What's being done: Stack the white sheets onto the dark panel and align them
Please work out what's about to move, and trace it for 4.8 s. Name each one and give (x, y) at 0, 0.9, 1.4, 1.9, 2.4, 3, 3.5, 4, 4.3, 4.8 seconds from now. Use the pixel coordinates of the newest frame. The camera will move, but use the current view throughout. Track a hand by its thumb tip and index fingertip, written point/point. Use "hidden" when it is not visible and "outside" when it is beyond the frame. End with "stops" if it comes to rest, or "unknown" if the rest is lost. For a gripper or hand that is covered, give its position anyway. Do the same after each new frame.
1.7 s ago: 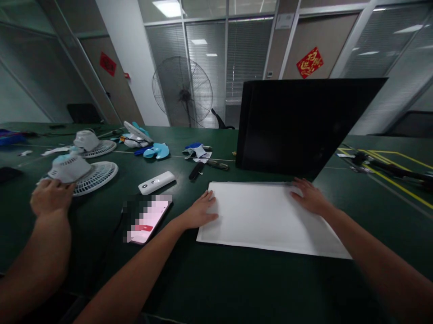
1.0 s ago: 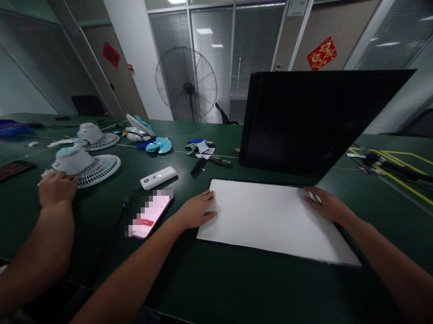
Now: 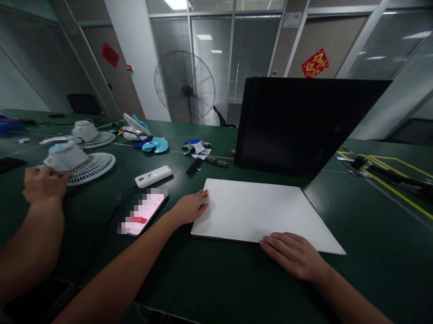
dark glossy display panel: hidden (267, 215) (286, 227) (294, 255) (291, 248) (298, 249) (348, 259) (396, 253) (369, 255) (253, 231)
translucent white sheet: (258, 212) (265, 208) (286, 216) (301, 242) (300, 237) (311, 241) (368, 251) (423, 252) outside (391, 245)
left hand: (208, 207)/(211, 200) (204, 201)/(214, 195) (221, 235)/(222, 208) (244, 231)/(241, 228) (247, 231)/(245, 234) (258, 230)/(256, 227) (314, 225)/(313, 222) (381, 226)/(366, 222) (334, 231)/(325, 222) (221, 241)/(220, 241)
right hand: (274, 252)/(262, 245) (284, 239)/(274, 235) (303, 244)/(285, 233) (279, 276)/(270, 266) (259, 255)/(249, 232) (270, 262)/(259, 233) (328, 252)/(314, 226) (370, 234)/(356, 220) (366, 227)/(356, 217) unknown

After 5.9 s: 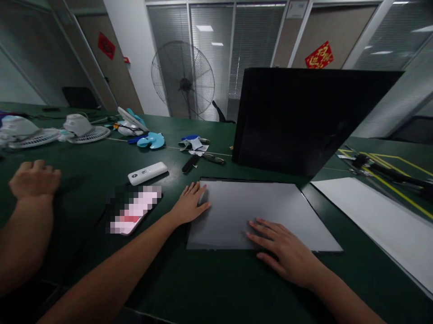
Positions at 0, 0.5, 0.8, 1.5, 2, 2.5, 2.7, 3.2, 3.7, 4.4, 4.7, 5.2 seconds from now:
translucent white sheet: (375, 216) (375, 216) outside (277, 225) (256, 213) (254, 211) (254, 211) (254, 211) hidden hidden hidden hidden
opaque white sheet: hidden hidden hidden (392, 226) (392, 226) (411, 239) (399, 241) (291, 221) (263, 217) (255, 213) (253, 214) (250, 212)
left hand: (209, 202)/(206, 186) (209, 199)/(206, 186) (209, 198)/(208, 185) (210, 196)/(207, 184) (206, 199)/(209, 186) (206, 198)/(207, 186) (207, 199)/(208, 186) (211, 197)/(208, 183) (207, 200)/(209, 190) stops
right hand: (263, 252)/(249, 233) (339, 213)/(353, 209) (352, 219)/(353, 223) (254, 252)/(244, 233) (314, 211)/(315, 202) (350, 219)/(350, 219) (341, 223)/(339, 228) (262, 242)/(251, 236) (301, 214)/(310, 203) (307, 212)/(308, 200) (305, 215)/(308, 202) (344, 213)/(356, 211)

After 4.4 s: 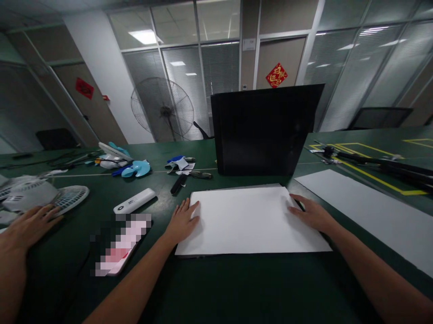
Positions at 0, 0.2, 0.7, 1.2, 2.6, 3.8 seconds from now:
translucent white sheet: (369, 205) (369, 205) (377, 207) (354, 227) (246, 206) (240, 203)
right hand: (291, 207)/(291, 196) (290, 210)/(291, 198) (322, 201)/(332, 197) (313, 215)/(314, 220) (275, 193)/(275, 182) (276, 190)/(277, 186)

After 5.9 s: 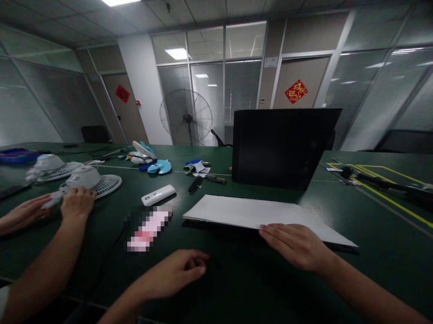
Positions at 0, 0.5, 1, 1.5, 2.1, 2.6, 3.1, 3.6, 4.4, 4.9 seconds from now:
dark glossy display panel: (260, 225) (289, 249) (353, 261) (411, 281) (353, 259) (263, 239) (264, 239) (249, 216) (243, 215) (243, 215)
opaque white sheet: hidden hidden hidden hidden hidden hidden hidden (406, 237) (406, 237) (372, 230)
translucent white sheet: (260, 216) (292, 238) (379, 259) outside outside (384, 230) (403, 238) (349, 242) (242, 213) (241, 215)
left hand: (202, 268)/(209, 260) (250, 230)/(248, 224) (326, 237)/(317, 229) (368, 245)/(356, 237) (316, 237)/(311, 229) (226, 239)/(232, 240) (244, 290)/(256, 251) (242, 246)/(243, 227) (206, 218)/(204, 204) (206, 218)/(202, 206)
right hand: (274, 242)/(262, 235) (284, 268)/(271, 259) (349, 267)/(335, 240) (382, 261)/(369, 243) (369, 243)/(362, 232) (364, 234)/(361, 222) (387, 239)/(383, 236) (346, 267)/(323, 245) (264, 235)/(257, 221) unknown

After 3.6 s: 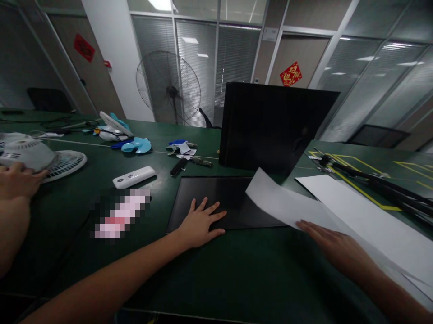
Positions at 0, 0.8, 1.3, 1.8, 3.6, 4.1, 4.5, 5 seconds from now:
translucent white sheet: hidden hidden hidden (334, 201) (334, 201) (283, 200) (256, 199) (233, 199)
opaque white sheet: (372, 221) (372, 221) (347, 214) (322, 209) (204, 194) (204, 194) (204, 194) hidden
translucent white sheet: (325, 225) (227, 199) (226, 200) (226, 200) hidden hidden hidden hidden
left hand: (225, 232)/(227, 212) (188, 203)/(186, 188) (187, 203)/(184, 190) (190, 204)/(188, 191) (182, 200)/(188, 193) (183, 200)/(189, 192) (185, 196)/(190, 192) (190, 201)/(190, 189)
right hand: (317, 245)/(300, 227) (247, 220)/(241, 206) unknown

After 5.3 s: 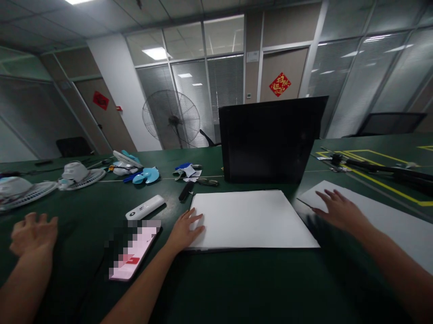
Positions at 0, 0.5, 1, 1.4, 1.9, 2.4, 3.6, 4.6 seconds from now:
translucent white sheet: (372, 221) (372, 235) (248, 218) (247, 223) (245, 221) (245, 221) (243, 218) (254, 216)
left hand: (202, 228)/(201, 217) (203, 229)/(203, 217) (190, 217)/(196, 213) (181, 218)/(179, 214) (160, 230)/(139, 234) (159, 232)/(141, 234) (203, 226)/(199, 213) (179, 230)/(188, 227)
right hand: (312, 205)/(315, 195) (325, 224)/(316, 215) (215, 243)/(212, 235) (215, 254)/(210, 238) unknown

